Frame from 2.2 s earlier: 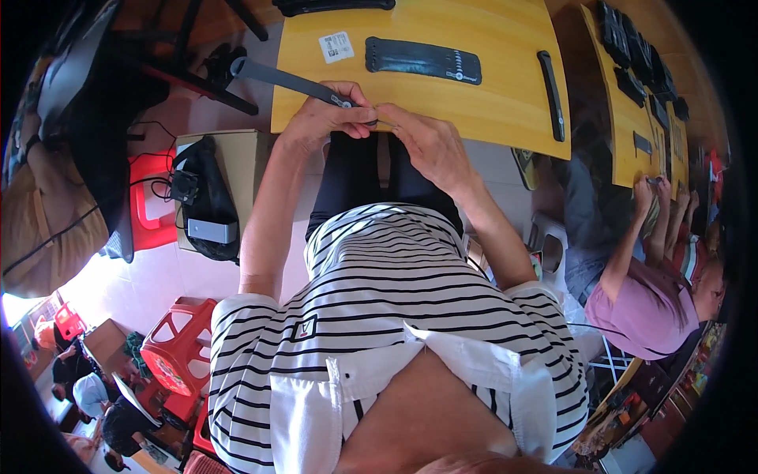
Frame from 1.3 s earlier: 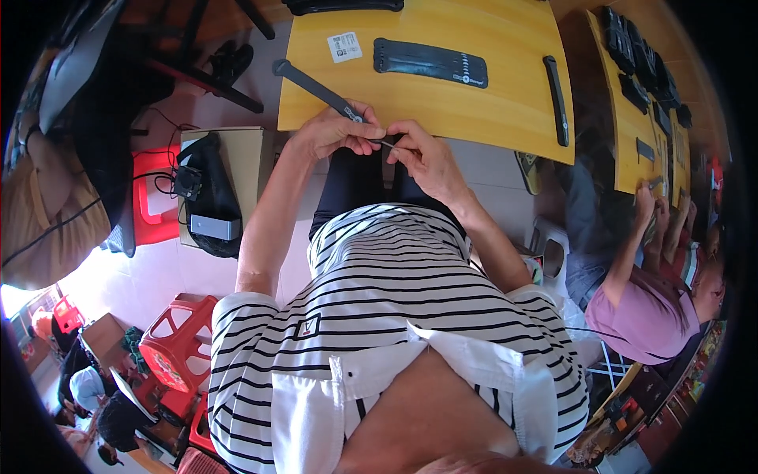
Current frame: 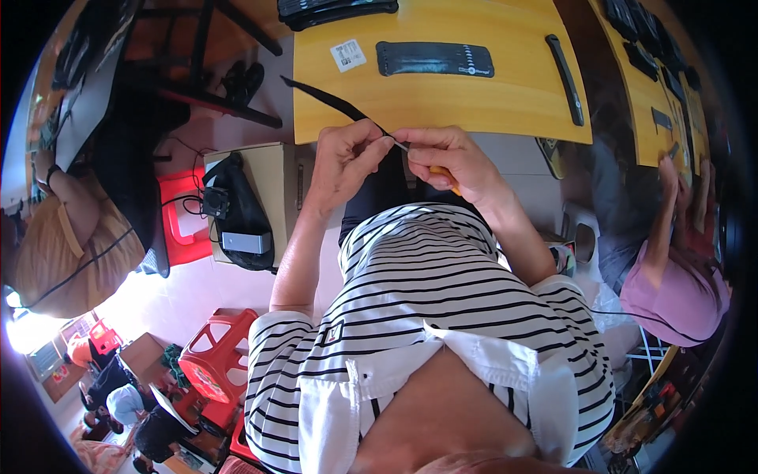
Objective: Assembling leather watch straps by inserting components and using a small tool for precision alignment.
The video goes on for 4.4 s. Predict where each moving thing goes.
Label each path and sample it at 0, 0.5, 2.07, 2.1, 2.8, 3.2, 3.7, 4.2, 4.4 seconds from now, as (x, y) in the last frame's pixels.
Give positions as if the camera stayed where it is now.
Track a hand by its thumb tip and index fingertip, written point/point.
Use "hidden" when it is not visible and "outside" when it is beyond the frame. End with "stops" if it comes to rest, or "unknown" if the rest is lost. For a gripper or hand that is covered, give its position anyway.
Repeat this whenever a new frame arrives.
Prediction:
black strap with white logo: (339, 104) (377, 113) (446, 57) (446, 55) (306, 68) (262, 79) (310, 85) (318, 85) (318, 85)
black strap with white logo: hidden hidden (450, 92) (451, 91) (591, 10) (599, 3) (576, 48) (521, 4) (413, 50)
small orange-handled screwdriver: (435, 168) hidden (486, 107) (486, 103) (611, 40) (633, 67) (606, 101) hidden hidden
left hand: (387, 139)/(379, 151) (390, 138)/(385, 158) (437, 50)/(425, 81) (435, 45)/(423, 74) (244, 88)/(249, 121) (219, 91)/(240, 115) (298, 124)/(318, 139) (293, 126)/(299, 153) (322, 112)/(355, 121)
right hand: (414, 150)/(393, 139) (398, 148)/(398, 147) (488, 53)/(499, 77) (490, 45)/(502, 69) (627, 32)/(629, 41) (667, 58)/(663, 68) (633, 66)/(628, 85) (588, 66)/(587, 51) (510, 108)/(502, 80)

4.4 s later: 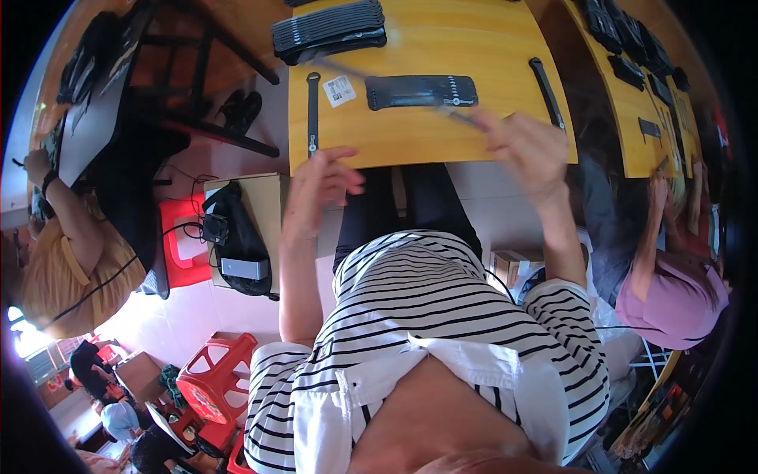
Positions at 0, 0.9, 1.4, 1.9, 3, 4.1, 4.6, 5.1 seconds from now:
black strap with white logo: (397, 90) (413, 137) (418, 110) stops
small orange-handled screwdriver: hidden (495, 157) (488, 109) (492, 109) (488, 108) (486, 107) stops
left hand: (316, 149)/(346, 157) (359, 134)/(367, 127) (369, 109)/(368, 109) (371, 108)/(368, 110) (372, 107)/(366, 110) (371, 106)/(365, 111) (370, 107)/(364, 108) (366, 102)/(358, 105)
right hand: (489, 139)/(479, 115) (472, 139)/(470, 139) (469, 111)/(473, 116) (472, 111)/(478, 115) (472, 111)/(477, 115) (471, 110)/(478, 116) (472, 108)/(479, 114) (473, 107)/(479, 109)

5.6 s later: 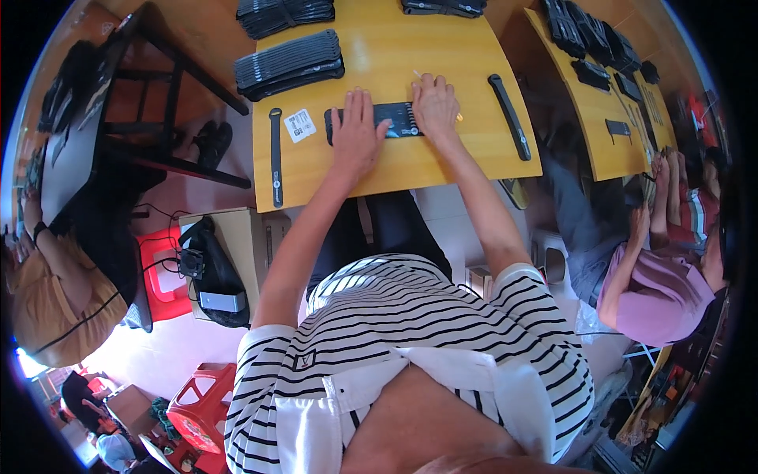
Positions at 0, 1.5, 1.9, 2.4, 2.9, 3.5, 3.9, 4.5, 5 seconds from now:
black strap with white logo: (276, 158) (292, 164) (333, 175) (374, 164) (381, 140) stops
small orange-handled screwdriver: (457, 115) (364, 223) (397, 177) (448, 156) (453, 130) stops
left hand: (383, 121)/(361, 95) (306, 172)/(303, 166) (312, 172)/(309, 166) (322, 159)/(328, 153) (332, 141)/(330, 141) stops
right hand: (416, 86)/(426, 84) (334, 198)/(333, 201) (381, 193)/(383, 194) (430, 168)/(432, 169) (434, 137)/(438, 140) stops

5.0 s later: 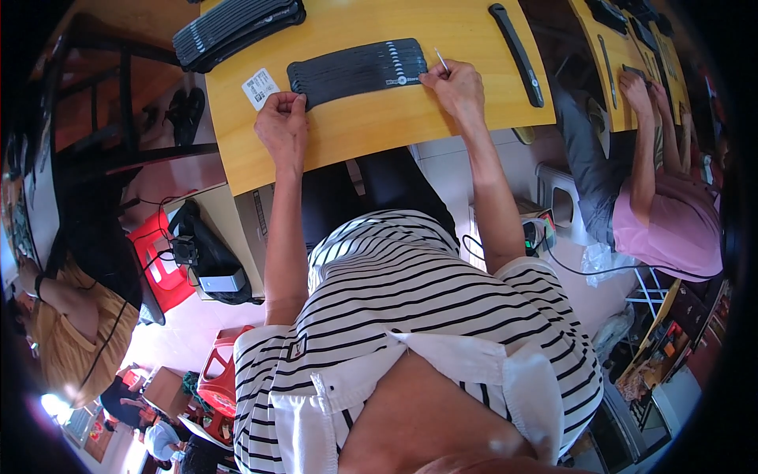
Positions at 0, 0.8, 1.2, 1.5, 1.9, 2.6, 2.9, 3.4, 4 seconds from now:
small orange-handled screwdriver: (445, 68) (467, 48) (461, 32) (477, 45) stops
left hand: (300, 96)/(298, 99) (277, 87)/(273, 86) (368, 77)/(337, 44) (371, 76)/(336, 40) (359, 80)/(328, 49) (334, 40)/(304, 17) (338, 47)/(313, 22) (334, 49)/(314, 25) (284, 81)/(282, 82)
right hand: (423, 77)/(431, 80) (452, 56)/(454, 54) (463, 44)/(463, 24) (394, 48)/(400, 19) (364, 71)/(362, 35) (350, 28)/(351, 0) (348, 34)/(352, 4) (348, 33)/(352, 5) (322, 48)/(330, 15)

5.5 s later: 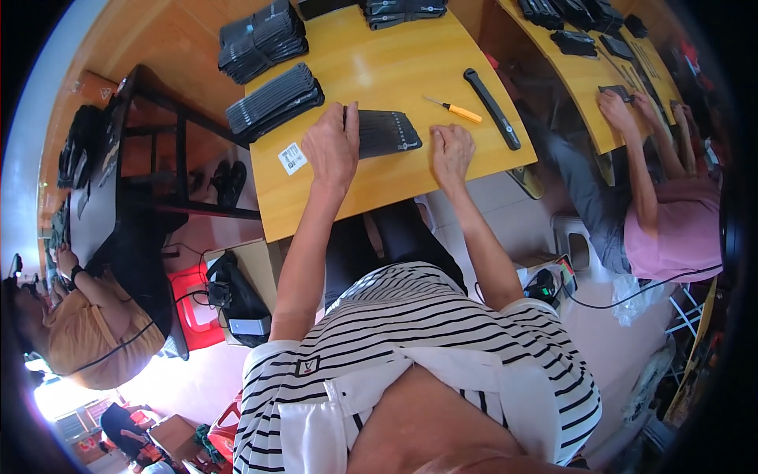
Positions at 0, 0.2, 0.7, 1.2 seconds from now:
sheet of overlapping black straps: (373, 133) (343, 115) (321, 171) (324, 196)
left hand: (352, 106)/(339, 127) (267, 115)/(269, 137) (245, 184)/(256, 203) (277, 205)/(283, 201)
right hand: (436, 133)/(436, 130) (437, 133)/(436, 129) (379, 118)/(361, 142) (359, 147)/(354, 164)

